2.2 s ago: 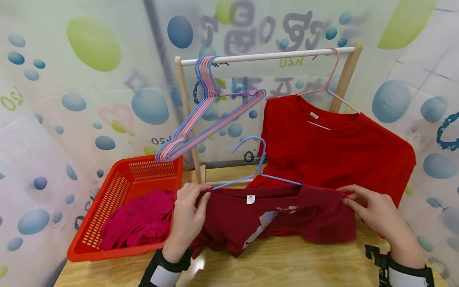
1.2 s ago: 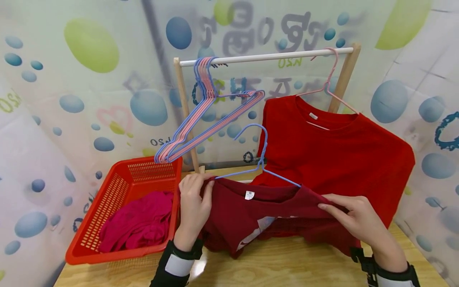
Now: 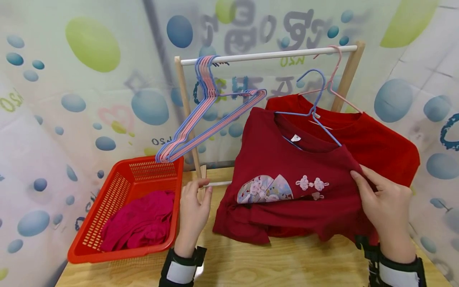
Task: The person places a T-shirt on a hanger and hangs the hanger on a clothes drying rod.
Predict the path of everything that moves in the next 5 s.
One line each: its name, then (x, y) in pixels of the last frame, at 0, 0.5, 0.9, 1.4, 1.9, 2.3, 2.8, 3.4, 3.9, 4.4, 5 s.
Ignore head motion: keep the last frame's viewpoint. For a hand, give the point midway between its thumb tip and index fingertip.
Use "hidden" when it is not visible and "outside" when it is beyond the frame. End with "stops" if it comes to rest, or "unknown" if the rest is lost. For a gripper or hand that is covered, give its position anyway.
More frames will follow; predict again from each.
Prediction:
maroon T-shirt with floral print: (294, 177) (302, 158) (302, 154) (303, 159) (303, 161) (302, 161) (308, 163) stops
blue clothes hanger: (313, 112) (323, 86) (317, 79) (308, 89) stops
blue clothes hanger: hidden hidden hidden hidden hidden hidden hidden hidden (215, 97) (222, 95) (233, 91)
left hand: (216, 185) (216, 184) (217, 187) (218, 187) (216, 188) (211, 187) (209, 187) (204, 187) stops
right hand: (361, 165) (367, 136) (362, 124) (356, 129) (354, 131) (344, 124) (256, 124) (207, 125) (197, 127) (207, 120) (221, 113)

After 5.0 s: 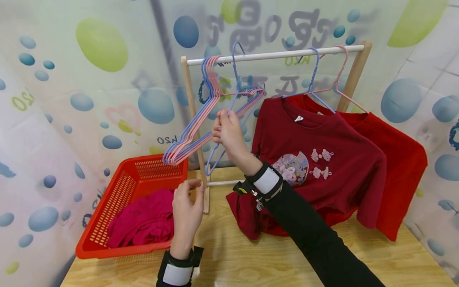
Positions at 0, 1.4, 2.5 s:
blue clothes hanger: (237, 91) (259, 163) (261, 176)
right hand: (226, 113) (256, 181) (276, 200)

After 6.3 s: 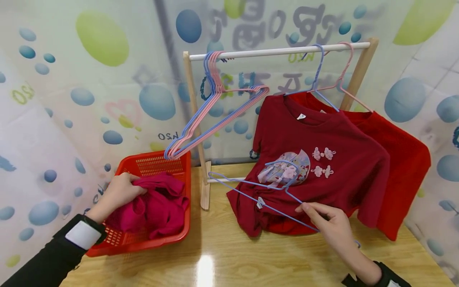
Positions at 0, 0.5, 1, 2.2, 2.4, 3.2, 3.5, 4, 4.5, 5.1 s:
blue clothes hanger: (285, 188) (291, 185) (308, 176) (316, 171) (313, 171) (308, 176) (308, 176) (316, 175) (322, 176) (328, 180)
magenta T-shirt: (154, 206) (157, 205) (198, 210) (250, 220) (253, 229) (261, 230) (261, 230) (252, 230) (240, 225) (231, 224)
left hand: (148, 192) (148, 186) (191, 186) (239, 197) (242, 210) (250, 245) (241, 239) (225, 205) (217, 176) (206, 174)
right hand: (306, 209) (312, 206) (326, 197) (334, 194) (330, 194) (325, 197) (326, 198) (332, 198) (337, 200) (342, 206)

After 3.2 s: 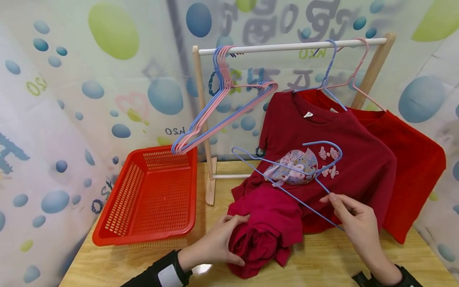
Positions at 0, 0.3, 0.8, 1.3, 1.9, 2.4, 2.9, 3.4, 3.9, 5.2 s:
blue clothes hanger: (316, 175) (315, 176) (324, 174) (330, 175) (336, 180) (343, 184) (333, 190) (329, 192) (326, 193) (310, 199)
magenta T-shirt: (265, 227) (265, 228) (256, 227) (245, 221) (236, 221) (230, 220) (230, 220) (231, 221) (232, 223) (239, 228)
left hand: (254, 242) (245, 235) (230, 201) (223, 172) (212, 169) (208, 169) (208, 169) (211, 172) (216, 180) (235, 198)
right hand: (333, 197) (333, 198) (339, 199) (344, 200) (350, 206) (357, 212) (351, 217) (346, 216) (344, 218) (331, 222)

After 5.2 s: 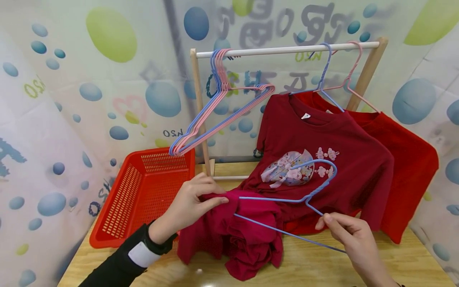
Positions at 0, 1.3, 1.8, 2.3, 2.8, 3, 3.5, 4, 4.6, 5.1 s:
blue clothes hanger: (307, 199) (292, 198) (287, 194) (280, 193) (276, 193) (275, 193) (270, 191) (249, 168) (234, 160) (220, 154)
magenta T-shirt: (237, 229) (243, 230) (243, 229) (243, 229) (244, 228) (244, 228) (245, 228) (242, 224) (240, 221) (245, 217)
left hand: (232, 199) (244, 200) (246, 197) (253, 196) (258, 195) (260, 196) (261, 195) (245, 179) (232, 172) (221, 166)
right hand: (328, 222) (318, 214) (313, 210) (307, 210) (301, 209) (300, 209) (298, 203) (271, 225) (273, 216) (296, 199)

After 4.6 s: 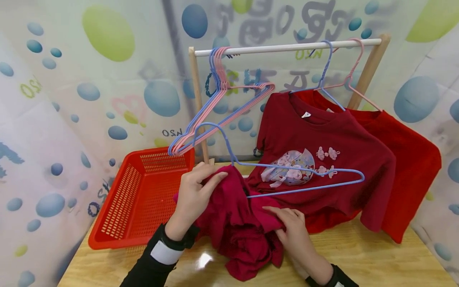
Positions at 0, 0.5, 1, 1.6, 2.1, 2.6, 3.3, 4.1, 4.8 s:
blue clothes hanger: (234, 160) (220, 155) (213, 155) (212, 162) (216, 166) (225, 172) (234, 174) (241, 175) (242, 176)
magenta T-shirt: (240, 222) (245, 218) (251, 216) (262, 216) (265, 217) (263, 219) (259, 222) (255, 223) (252, 223)
left hand: (232, 173) (221, 166) (215, 166) (214, 170) (216, 175) (222, 179) (230, 182) (236, 184) (237, 185)
right hand: (273, 216) (297, 199) (308, 194) (340, 185) unknown

